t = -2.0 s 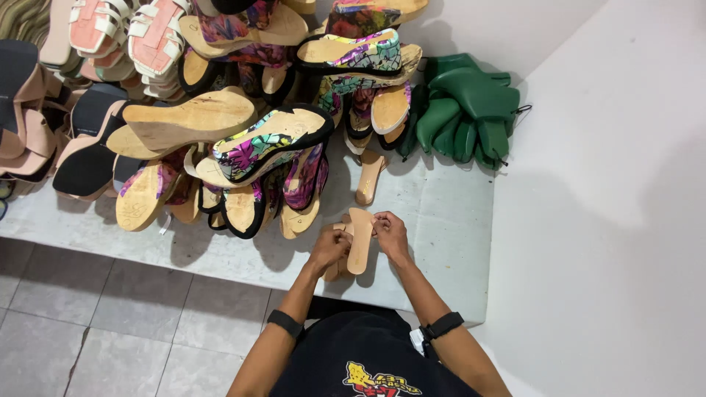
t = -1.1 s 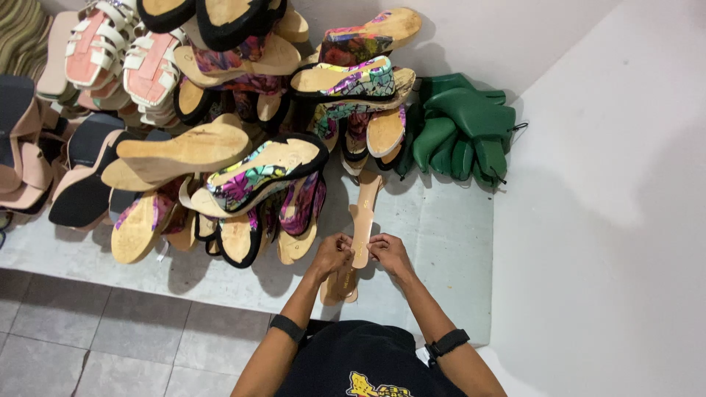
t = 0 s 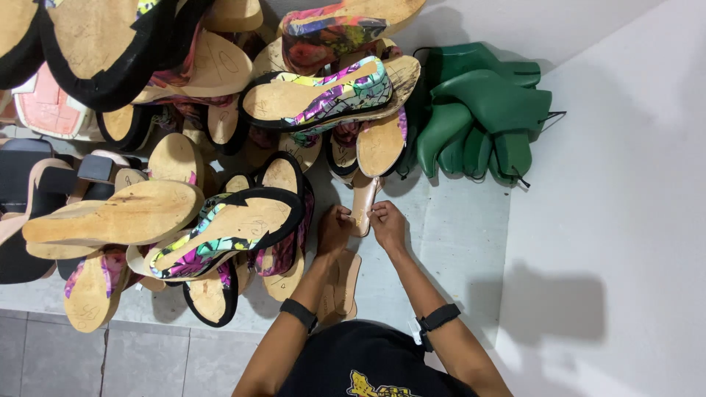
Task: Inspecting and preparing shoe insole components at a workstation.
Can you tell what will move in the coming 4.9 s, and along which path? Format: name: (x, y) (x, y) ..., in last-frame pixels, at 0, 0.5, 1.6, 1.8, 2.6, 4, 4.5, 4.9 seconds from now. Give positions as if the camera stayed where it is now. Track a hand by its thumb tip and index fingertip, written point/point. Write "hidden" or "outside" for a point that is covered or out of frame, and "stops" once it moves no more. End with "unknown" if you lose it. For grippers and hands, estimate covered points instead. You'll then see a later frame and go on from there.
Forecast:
tan insole: hidden hidden hidden hidden hidden (363, 276) (367, 280) (364, 291)
left hand: (348, 220)/(347, 214) (342, 221)/(346, 214) (334, 296)/(329, 288) (333, 295)/(324, 279) (351, 312)/(333, 285) (330, 299)/(327, 293) (331, 306)/(325, 303) (345, 299)/(344, 286)
right hand: (369, 213)/(373, 210) (375, 226)/(376, 217) (350, 289)/(354, 289) (360, 280)/(364, 278) (358, 285)/(359, 282) (375, 286)/(371, 277) (382, 286)/(379, 278) (366, 296)/(358, 297)

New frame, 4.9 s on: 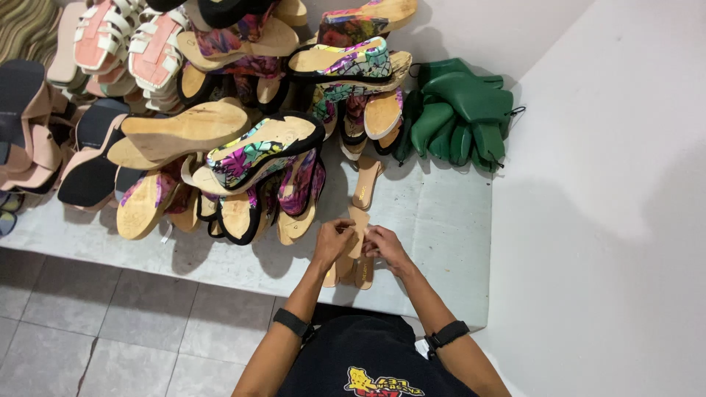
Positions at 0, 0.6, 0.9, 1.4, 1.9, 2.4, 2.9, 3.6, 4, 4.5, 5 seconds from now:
tan insole: (356, 232) (361, 222) (365, 199) (363, 188) (365, 190) (364, 190) (364, 184) (364, 184) (364, 184) (364, 184) hidden
tan insole: (365, 267) (365, 267) (365, 267) (365, 267) (365, 267) (365, 267) (363, 261) (364, 259) (363, 244) (363, 223) (364, 201)
left hand: (352, 228)/(351, 223) (352, 220)/(355, 215) (355, 201)/(350, 192) (358, 188)/(354, 183) (350, 196)/(351, 192) (350, 197)/(357, 193) (350, 232)/(348, 226) (349, 255)/(344, 245) (357, 248)/(354, 239) (358, 217)/(354, 210) (358, 190)/(357, 185)
right hand: (369, 226)/(362, 235) (369, 227)/(370, 222) (372, 202)/(373, 199) (369, 184)/(371, 182) (373, 189)/(378, 185) (374, 200)/(377, 186) (367, 238)/(371, 225) (372, 238)/(374, 235) (372, 223)/(373, 220) (369, 217)/(371, 216) (372, 189)/(375, 189)

